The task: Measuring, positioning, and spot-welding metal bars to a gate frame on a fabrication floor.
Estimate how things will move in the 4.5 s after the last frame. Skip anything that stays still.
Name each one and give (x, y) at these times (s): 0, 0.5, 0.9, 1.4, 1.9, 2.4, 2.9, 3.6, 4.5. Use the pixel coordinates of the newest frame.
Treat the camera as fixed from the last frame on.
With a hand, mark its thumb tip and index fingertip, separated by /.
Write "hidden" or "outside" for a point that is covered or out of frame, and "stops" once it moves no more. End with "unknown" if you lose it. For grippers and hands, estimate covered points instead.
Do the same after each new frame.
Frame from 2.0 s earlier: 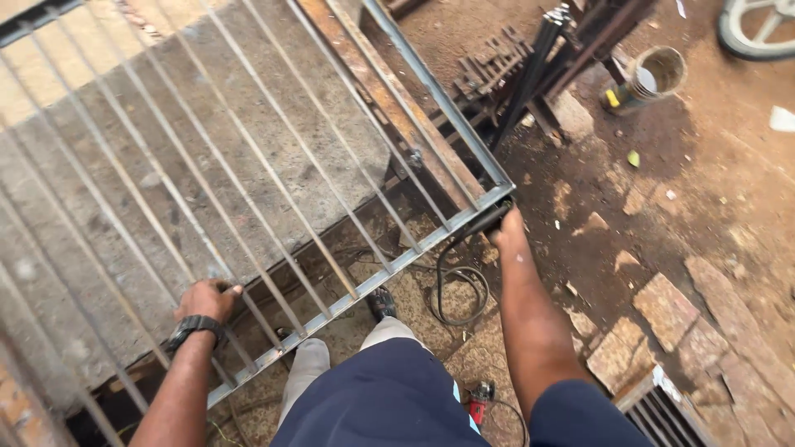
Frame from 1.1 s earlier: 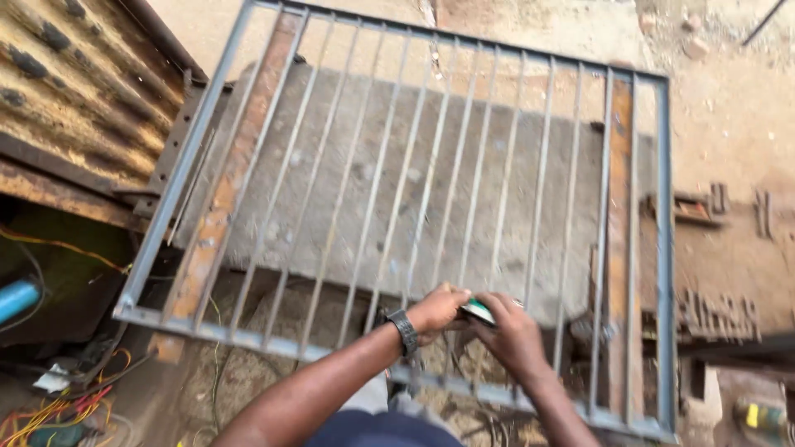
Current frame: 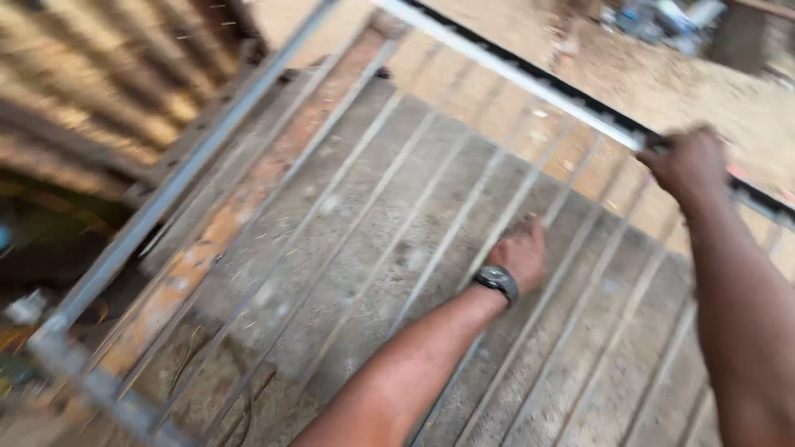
white and green tape measure: (677, 149) (677, 148) (675, 148) (677, 149) (674, 150) (671, 150) (680, 155) (605, 187) (528, 109)
left hand: (528, 245)/(530, 211) (524, 248)/(525, 213) (532, 245)/(528, 214) (529, 245)/(524, 221) (525, 249)/(521, 221) (526, 248)/(522, 222) (526, 246)/(523, 220) (526, 257)/(527, 237) (535, 262)/(526, 242)
right hand: (637, 156)/(655, 149) (636, 157)/(644, 151) (638, 154)/(643, 150) (637, 155)/(642, 151) (638, 158)/(643, 152) (635, 157)/(641, 153) (640, 166)/(650, 154) (633, 177)/(640, 184) (555, 97)/(568, 111)

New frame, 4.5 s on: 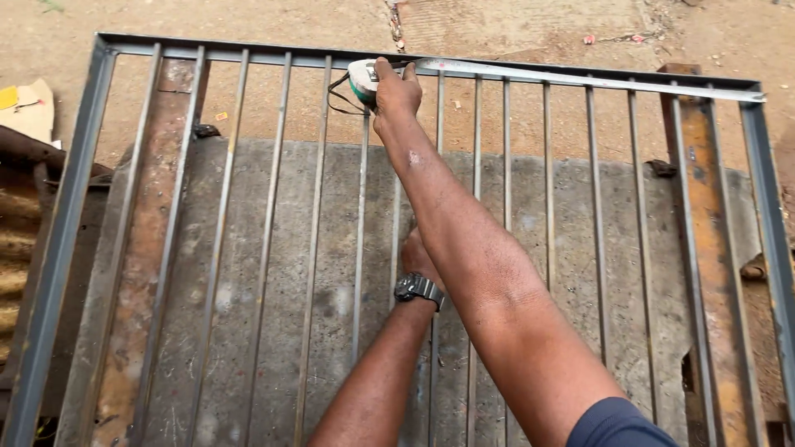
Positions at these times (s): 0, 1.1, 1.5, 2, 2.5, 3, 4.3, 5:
white and green tape measure: (366, 81) (353, 82) (351, 84) (350, 83) (431, 128) outside outside outside
left hand: (440, 225)/(424, 210) (448, 232)/(441, 239) (448, 233)/(442, 244) (449, 231)/(443, 246) (455, 221)/(436, 215) (445, 231)/(438, 217) (388, 166)/(379, 158) (461, 193)/(462, 189)
right hand: (382, 60)/(406, 66) (359, 61)/(390, 61) (356, 63)/(387, 64) (356, 64)/(387, 63) (450, 123)/(449, 119) outside (610, 390)/(601, 387) outside

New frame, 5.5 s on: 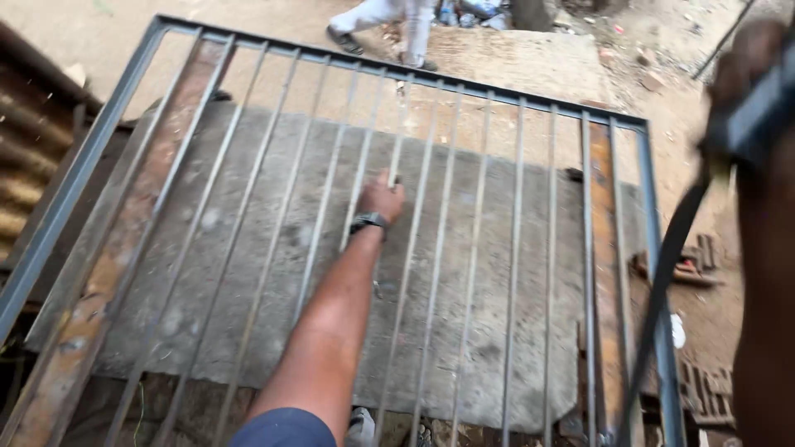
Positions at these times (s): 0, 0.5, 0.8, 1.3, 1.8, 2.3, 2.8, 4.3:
blue and black welding electrode holder: (755, 112) (450, 58) (444, 77) (441, 83) (438, 82) (438, 81) (438, 78) (444, 73)
right hand: (702, 135)/(703, 116) (449, 109)/(470, 45) (446, 126)/(465, 58) (443, 131)/(461, 67) (440, 132)/(460, 68) (441, 131)/(461, 68) (441, 128)/(461, 65) (440, 121)/(459, 74)

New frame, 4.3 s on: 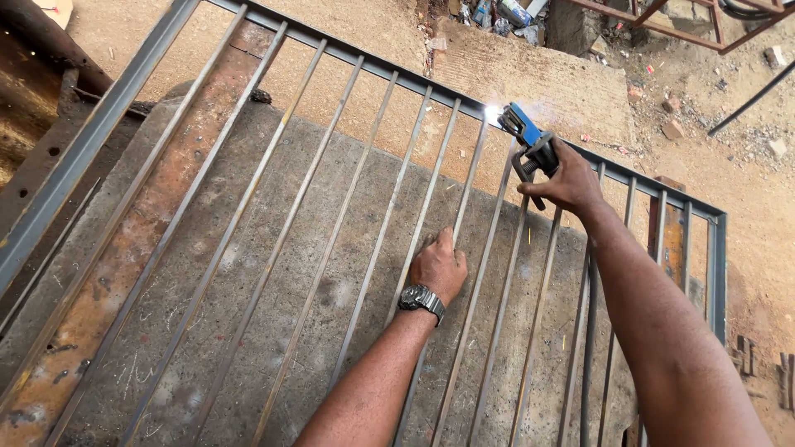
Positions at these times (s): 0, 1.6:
blue and black welding electrode holder: (532, 139) outside
right hand: (518, 191)/(546, 142) outside

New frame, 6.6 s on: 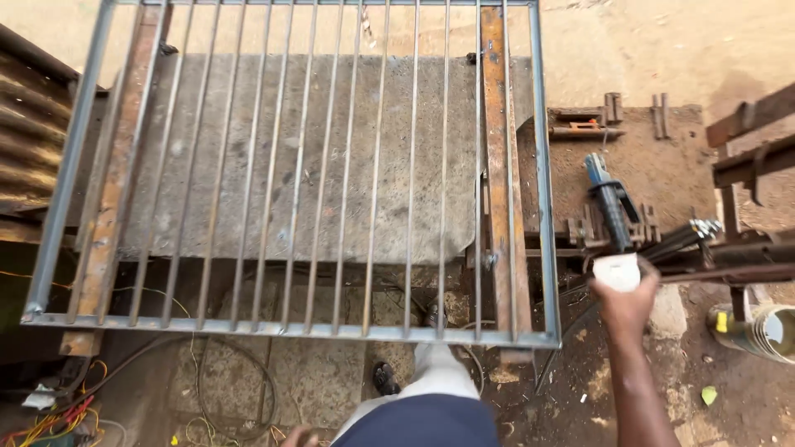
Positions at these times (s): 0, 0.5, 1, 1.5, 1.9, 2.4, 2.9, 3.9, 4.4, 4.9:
white and green tape measure: (617, 272) (491, 362) outside outside (626, 391) (538, 312) (516, 310) stops
right hand: (592, 281)/(636, 256) (483, 367)/(496, 347) outside outside (598, 388)/(607, 381) (516, 322)/(518, 307) (501, 320)/(498, 308) (503, 316)/(495, 305) (496, 326)/(493, 309) (501, 325)/(495, 308)

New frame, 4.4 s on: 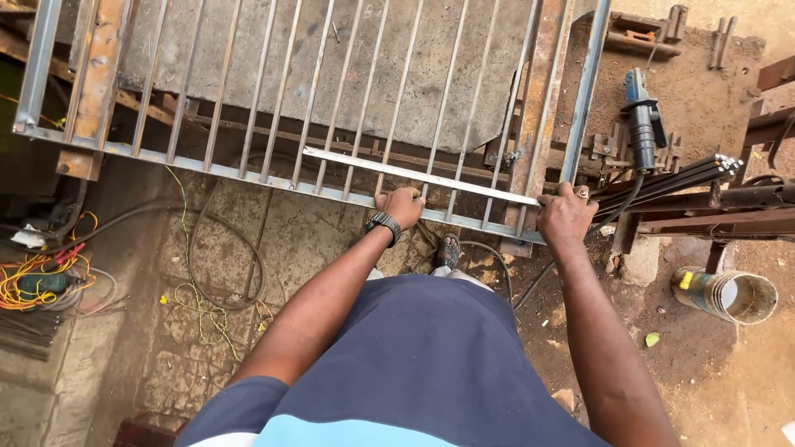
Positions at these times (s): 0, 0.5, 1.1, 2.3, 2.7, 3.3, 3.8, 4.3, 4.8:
white and green tape measure: (559, 204) (559, 202) (560, 202) (345, 178) (321, 163) (304, 155) (309, 158) stops
left hand: (424, 200)/(421, 197) (429, 201)/(424, 200) (430, 201)/(423, 201) (363, 183)/(361, 177) (340, 167)/(336, 159) (319, 161)/(315, 154) (327, 162)/(323, 157) stops
right hand: (539, 215)/(540, 198) (544, 215)/(542, 198) (544, 214)/(541, 198) (477, 195)/(466, 201) (537, 223)/(550, 223) (543, 228)/(563, 212) stops

